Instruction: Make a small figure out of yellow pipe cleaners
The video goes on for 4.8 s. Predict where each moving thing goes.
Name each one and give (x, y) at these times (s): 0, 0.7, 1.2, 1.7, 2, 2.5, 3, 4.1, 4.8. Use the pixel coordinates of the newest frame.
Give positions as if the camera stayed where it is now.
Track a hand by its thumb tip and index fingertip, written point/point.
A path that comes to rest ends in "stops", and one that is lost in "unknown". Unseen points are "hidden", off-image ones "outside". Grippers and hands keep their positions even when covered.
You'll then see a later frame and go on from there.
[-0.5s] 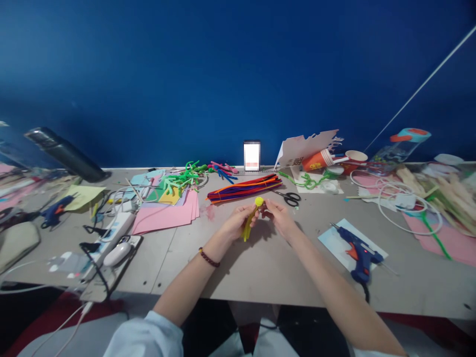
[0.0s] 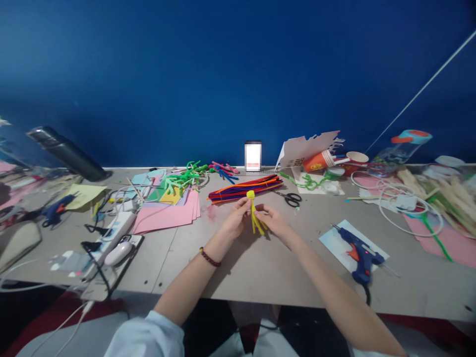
yellow pipe cleaner figure with round head: (253, 210) (251, 214) (253, 220) (251, 221) (254, 224) (254, 222) stops
left hand: (253, 202)/(251, 201) (255, 203)/(258, 204) (262, 211)/(263, 216) (260, 211)/(263, 215) (263, 214)/(266, 219) (262, 213)/(265, 218) (262, 209)/(266, 214) (264, 210)/(265, 216) (263, 209)/(264, 217)
right hand: (254, 211)/(254, 212) (264, 204)/(261, 205) (268, 206)/(257, 200) (267, 208)/(258, 201) (265, 206)/(262, 206) (264, 206)/(258, 205) (267, 204)/(258, 202) stops

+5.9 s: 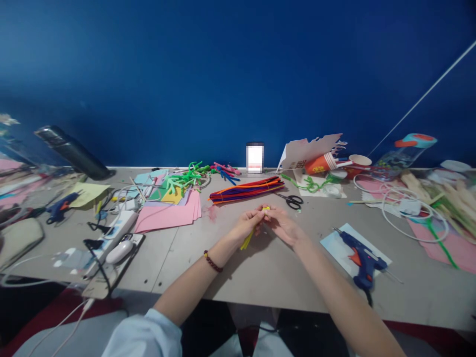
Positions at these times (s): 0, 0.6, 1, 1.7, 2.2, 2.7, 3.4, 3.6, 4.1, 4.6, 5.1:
yellow pipe cleaner figure with round head: (257, 224) (255, 221) (259, 217) (258, 215) (258, 213) (260, 210) (261, 214) (259, 213) (257, 210) (260, 209) (261, 208)
left hand: (266, 212)/(267, 221) (263, 210)/(266, 218) (263, 210)/(266, 209) (259, 206)/(256, 207) (262, 209)/(259, 214) (263, 211)/(260, 215) (255, 203)/(258, 199) (253, 204)/(255, 194) (250, 205)/(252, 198) (253, 205)/(252, 193) (256, 209)/(259, 199)
right hand: (264, 211)/(262, 208) (265, 208)/(259, 205) (271, 202)/(264, 197) (257, 212)/(254, 218) (263, 211)/(262, 200) (262, 213)/(260, 206) (257, 211)/(257, 217) (256, 213)/(257, 220) (256, 214)/(256, 220) (259, 213)/(257, 209) (262, 211)/(258, 211)

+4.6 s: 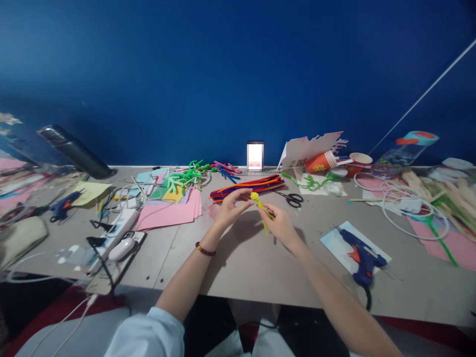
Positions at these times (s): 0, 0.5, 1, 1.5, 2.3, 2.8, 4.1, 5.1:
yellow pipe cleaner figure with round head: (260, 207) (262, 206) (260, 206) (260, 205) (261, 203) (259, 205) (243, 207) (253, 219)
left hand: (253, 203)/(252, 191) (256, 206)/(260, 197) (258, 207)/(261, 199) (258, 208)/(262, 200) (255, 202)/(256, 197) (257, 204)/(261, 201) (246, 196)/(247, 198) (261, 210)/(259, 217)
right hand: (260, 210)/(257, 207) (262, 209)/(258, 209) (263, 209)/(257, 208) (264, 209)/(257, 208) (262, 209)/(257, 211) (259, 210)/(254, 211) (259, 205)/(257, 213) (260, 210)/(259, 195)

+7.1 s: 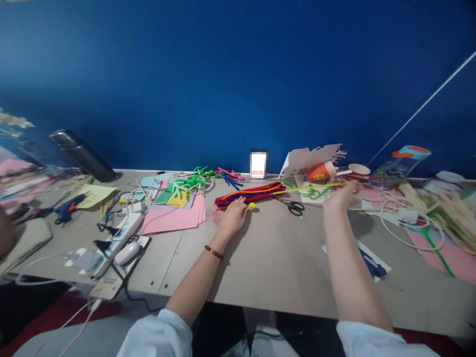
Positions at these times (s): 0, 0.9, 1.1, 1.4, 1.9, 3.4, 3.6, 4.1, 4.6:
yellow pipe cleaner figure with round head: (250, 207) (260, 207) (261, 209) (258, 208) (248, 209) (243, 208) (240, 207) stops
long yellow pipe cleaner: (311, 187) (278, 237) (270, 224) (268, 220) (260, 211) (265, 207) (270, 202) (261, 203) (259, 202)
left hand: (247, 209)/(250, 211) (257, 211)/(256, 219) (258, 212)/(258, 219) (255, 205)/(254, 216) (252, 203)/(251, 210) (247, 200)/(245, 206) (243, 198)/(241, 204) stops
right hand: (351, 183)/(350, 178) (258, 213)/(262, 197) (258, 212)/(263, 199) (256, 213)/(261, 203) (260, 210)/(260, 213) (266, 207)/(265, 209) (275, 203)/(273, 204) (294, 208)/(293, 207) (293, 209)/(295, 209)

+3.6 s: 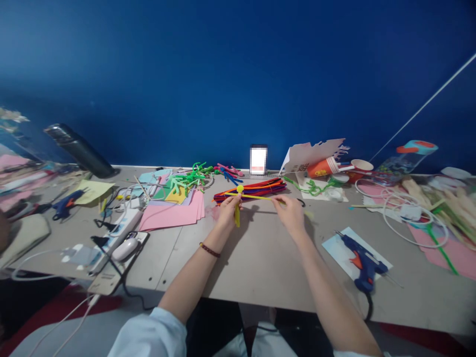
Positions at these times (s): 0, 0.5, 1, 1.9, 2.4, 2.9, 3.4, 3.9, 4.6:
long yellow pipe cleaner: (269, 198) (260, 199) (259, 198) (260, 196) (265, 196) (270, 198) (275, 198) (273, 199) (270, 200)
black-handled scissors: (300, 202) (292, 202) (291, 203) (258, 216) (251, 222) (257, 218) stops
right hand: (275, 199)/(273, 200) (293, 204)/(293, 203) (293, 205)/(294, 205) (259, 216)/(258, 222) (249, 220)/(250, 228) (252, 217)/(257, 225) stops

